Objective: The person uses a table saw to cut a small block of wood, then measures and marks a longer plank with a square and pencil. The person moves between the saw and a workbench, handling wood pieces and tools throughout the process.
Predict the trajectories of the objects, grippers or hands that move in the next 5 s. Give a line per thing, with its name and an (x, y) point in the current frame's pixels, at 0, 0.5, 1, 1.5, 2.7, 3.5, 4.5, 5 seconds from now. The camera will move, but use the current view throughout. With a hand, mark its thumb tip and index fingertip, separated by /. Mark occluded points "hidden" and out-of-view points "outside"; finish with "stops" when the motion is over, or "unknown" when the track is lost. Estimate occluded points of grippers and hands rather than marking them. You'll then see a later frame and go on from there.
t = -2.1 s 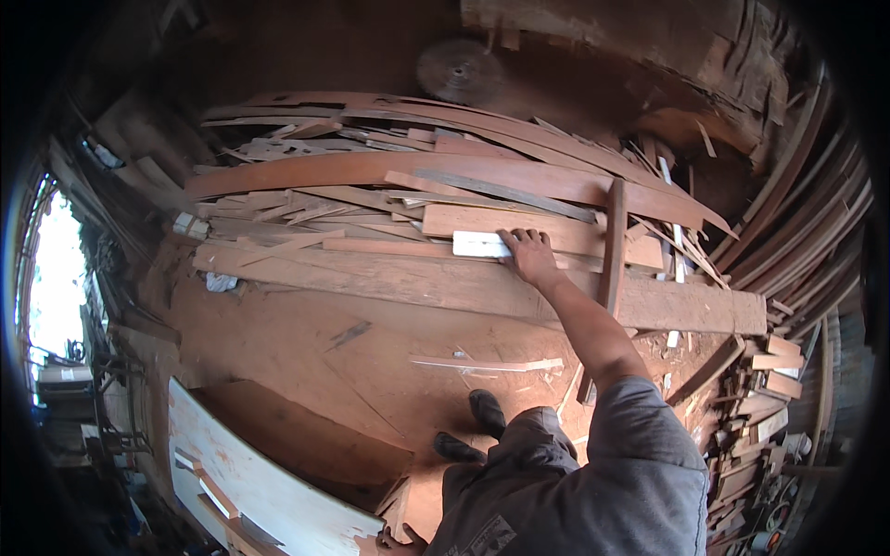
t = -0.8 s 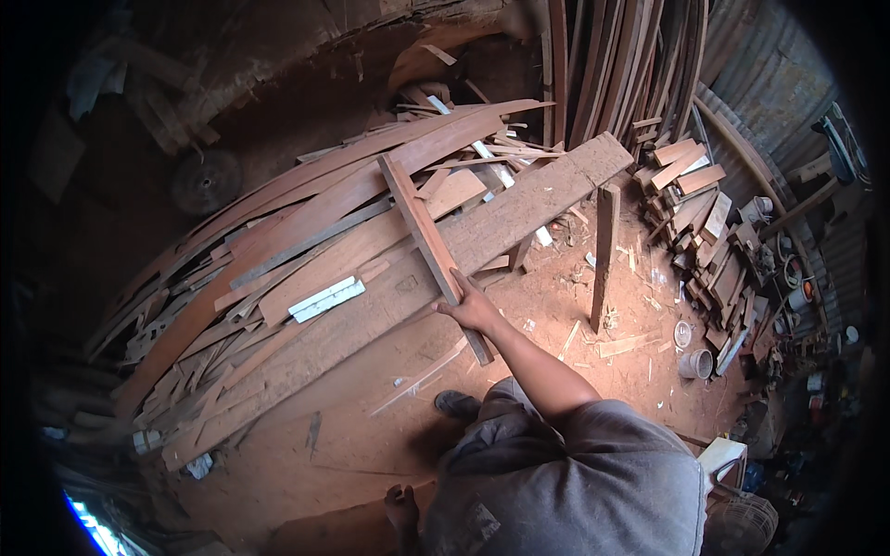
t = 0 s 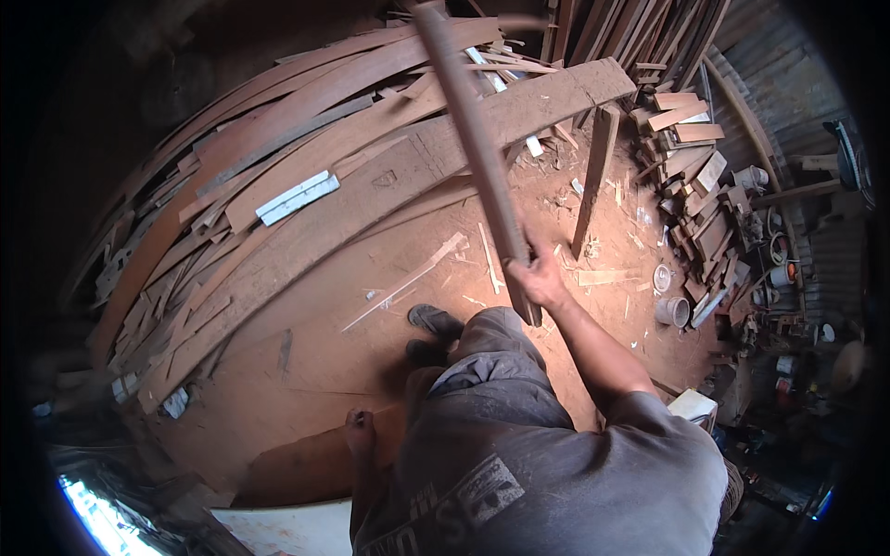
short dark wooden beam: (481, 160) (558, 276) (488, 235) (483, 218) hidden hidden hidden hidden
long curved reddish plank: (271, 125) (271, 125) (271, 125) (271, 125) (271, 125) (271, 125) (187, 235) (212, 235)
left hand: (370, 408)/(365, 408) (375, 420)/(369, 422) (359, 401)/(351, 400) (359, 374)/(357, 377) (348, 421)/(354, 424) (302, 426)/(310, 427) (325, 425)/(333, 425) (321, 421)/(329, 422)
right hand: (508, 263)/(517, 218) (567, 266)/(552, 265) (513, 224)/(488, 224) (487, 182)/(473, 179) (295, 303)/(306, 302) (165, 247)/(170, 248) (144, 278)/(136, 261) (169, 279)/(166, 270)

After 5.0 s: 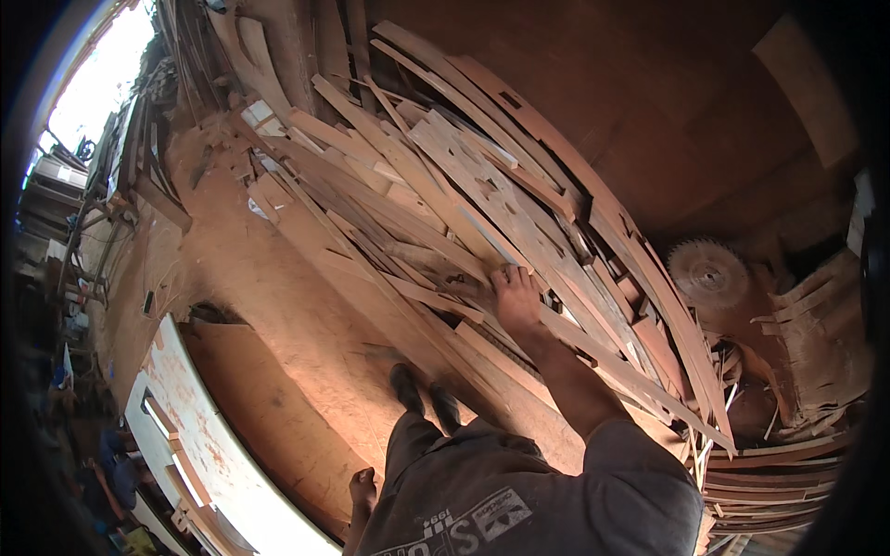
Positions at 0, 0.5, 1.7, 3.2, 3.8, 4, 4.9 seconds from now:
long curved reddish plank: (535, 311) (505, 302) hidden hidden hidden hidden hidden
thin pale wooden strip: hidden (422, 143) (231, 298) (229, 396) (221, 322) (201, 283) (139, 233)
wooden block with tenon: hidden hidden (194, 479) (194, 479) (198, 467) (199, 462) hidden
left hand: (369, 468)/(369, 469) (352, 444)/(352, 445) (285, 339)/(290, 335) (226, 481)/(228, 483) (201, 466)/(191, 474) (211, 469)/(208, 480) (178, 409)/(173, 436)
right hand: (487, 286)/(495, 275) (450, 199)/(457, 199) (406, 389)/(410, 403) (300, 414)/(305, 401) (270, 327)/(286, 321) (254, 282)/(269, 277) (169, 230)/(177, 229)

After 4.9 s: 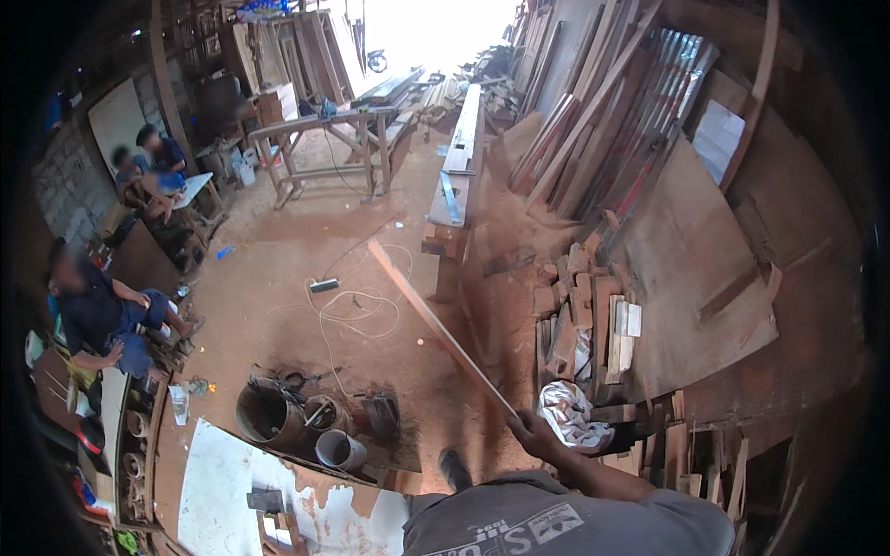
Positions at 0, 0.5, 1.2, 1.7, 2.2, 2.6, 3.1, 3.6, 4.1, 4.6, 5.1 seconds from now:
thin pale wooden strip: (448, 338) (513, 216) (438, 174) (425, 203) (486, 205) (480, 212) (473, 206) (465, 204) stops
wooden block with tenon: hidden hidden (319, 264) (347, 202) (393, 141) (434, 141) stops
wooden block with tenon: hidden hidden (321, 295) (347, 231) (395, 173) (436, 178) stops
left hand: (304, 535)/(264, 536) (317, 472)/(273, 465) (325, 313)/(302, 292) (338, 244)/(339, 225) (384, 187)/(398, 175) (406, 191)/(438, 190) stops
right hand: (509, 417)/(511, 414) (505, 254)/(502, 258) (446, 207)/(459, 210) (436, 238)/(451, 238) (482, 240)/(494, 238) (477, 244)/(487, 244) (466, 238)/(477, 235) (463, 234)/(475, 233) (461, 227)/(475, 229) (456, 227)/(466, 232) (456, 223)/(465, 231)

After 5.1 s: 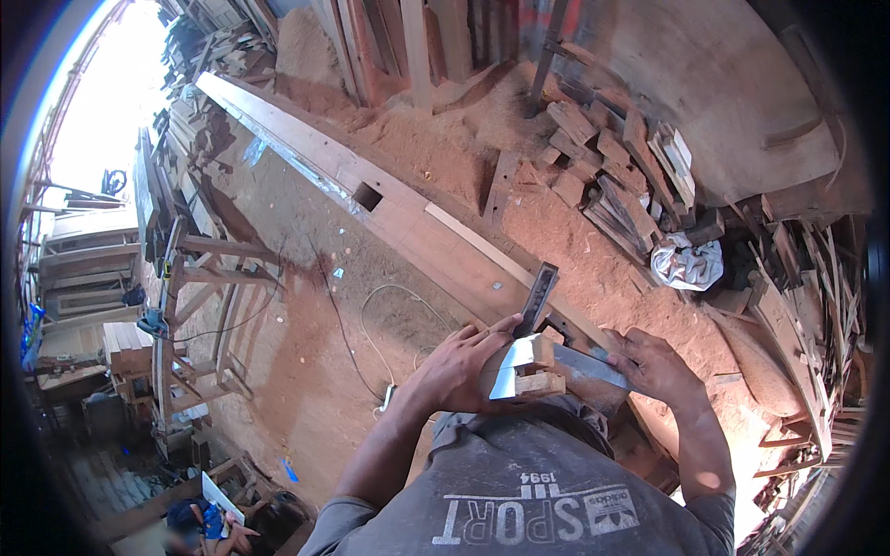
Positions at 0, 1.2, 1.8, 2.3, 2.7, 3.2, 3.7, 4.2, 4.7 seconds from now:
thin pale wooden strip: (523, 274) (532, 279) (531, 281) (519, 292) (508, 305) (519, 285) (537, 261) (609, 198) (385, 236)
wooden block with tenon: (526, 384) (527, 386) (521, 382) (517, 393) (516, 412) (523, 403) (531, 386) (498, 377) (334, 401)
wooden block with tenon: (524, 353) (530, 354) (523, 351) (516, 360) (514, 380) (523, 371) (536, 355) (492, 346) (326, 384)
left hand: (504, 405)/(514, 338) (505, 405)/(517, 337) (508, 405)/(512, 316) (501, 412)/(506, 328) (485, 425)/(500, 358) (498, 415)/(504, 352) (504, 400)/(518, 340) (476, 394)/(477, 328) (339, 409)/(313, 370)
right hand: (612, 361)/(609, 338) (446, 222)/(461, 219) (438, 223)/(456, 215) (466, 247)/(459, 223) (457, 255)/(449, 231) (567, 297)/(559, 274) (596, 317)/(593, 292) (621, 280)/(624, 254) (352, 327)/(363, 311)

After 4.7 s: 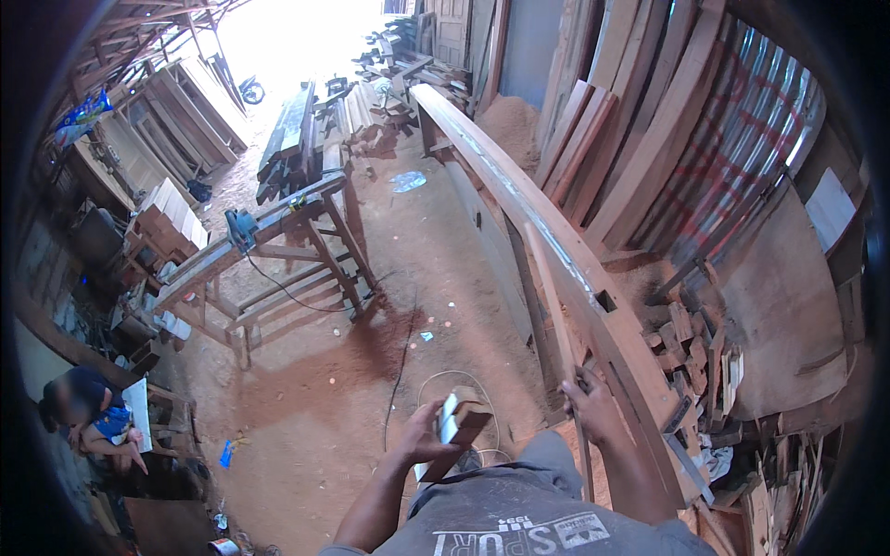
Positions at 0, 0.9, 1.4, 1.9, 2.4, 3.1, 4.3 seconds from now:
thin pale wooden strip: (560, 334) (449, 263) (425, 248) stops
wooden block with tenon: (456, 439) (360, 339) (391, 257) (432, 194) (428, 181) (429, 165) (526, 299)
wooden block with tenon: (460, 420) (342, 318) (375, 240) (332, 193) (318, 201) hidden hidden
left hand: (462, 448)/(448, 401) (344, 312)/(332, 314) (378, 218)/(376, 237) (336, 174)/(330, 185) (326, 196)/(312, 187) (346, 163)/(333, 147) (507, 295)/(529, 300)
right hand: (566, 382)/(565, 375) (436, 264)/(443, 258) (375, 249)/(393, 235) (420, 197)/(436, 200) (418, 178)/(428, 191) (438, 165)/(426, 164) (525, 306)/(545, 315)

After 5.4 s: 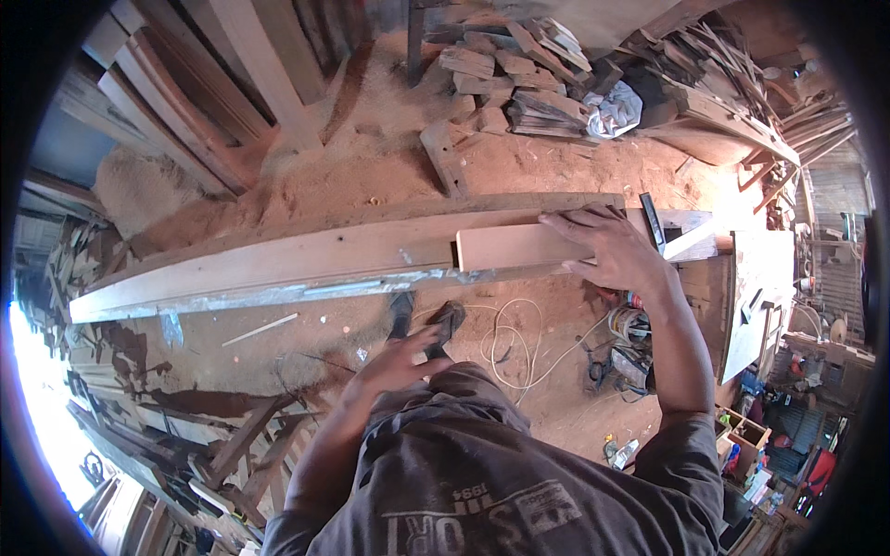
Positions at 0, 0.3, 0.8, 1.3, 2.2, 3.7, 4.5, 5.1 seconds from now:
wooden block with tenon: (526, 246) (533, 250) (533, 250) (508, 241) (393, 248) stops
try square with black handle: (661, 236) (661, 236) (661, 236) (661, 236) (661, 236) (253, 298) (259, 252) (246, 273)
left hand: (443, 367)/(431, 330) (332, 398)/(328, 396) (336, 396)/(332, 397) (411, 357)/(409, 347) (397, 289)/(382, 222) (343, 404)/(339, 403) (301, 424)/(308, 423) (295, 409)/(299, 409)
right hand: (569, 266)/(548, 213) (593, 269)/(593, 190) (666, 263)/(673, 215) (527, 270)/(532, 213) (596, 255)/(615, 231) (270, 310)/(253, 293) (261, 268)/(258, 243) (299, 359)/(299, 349)

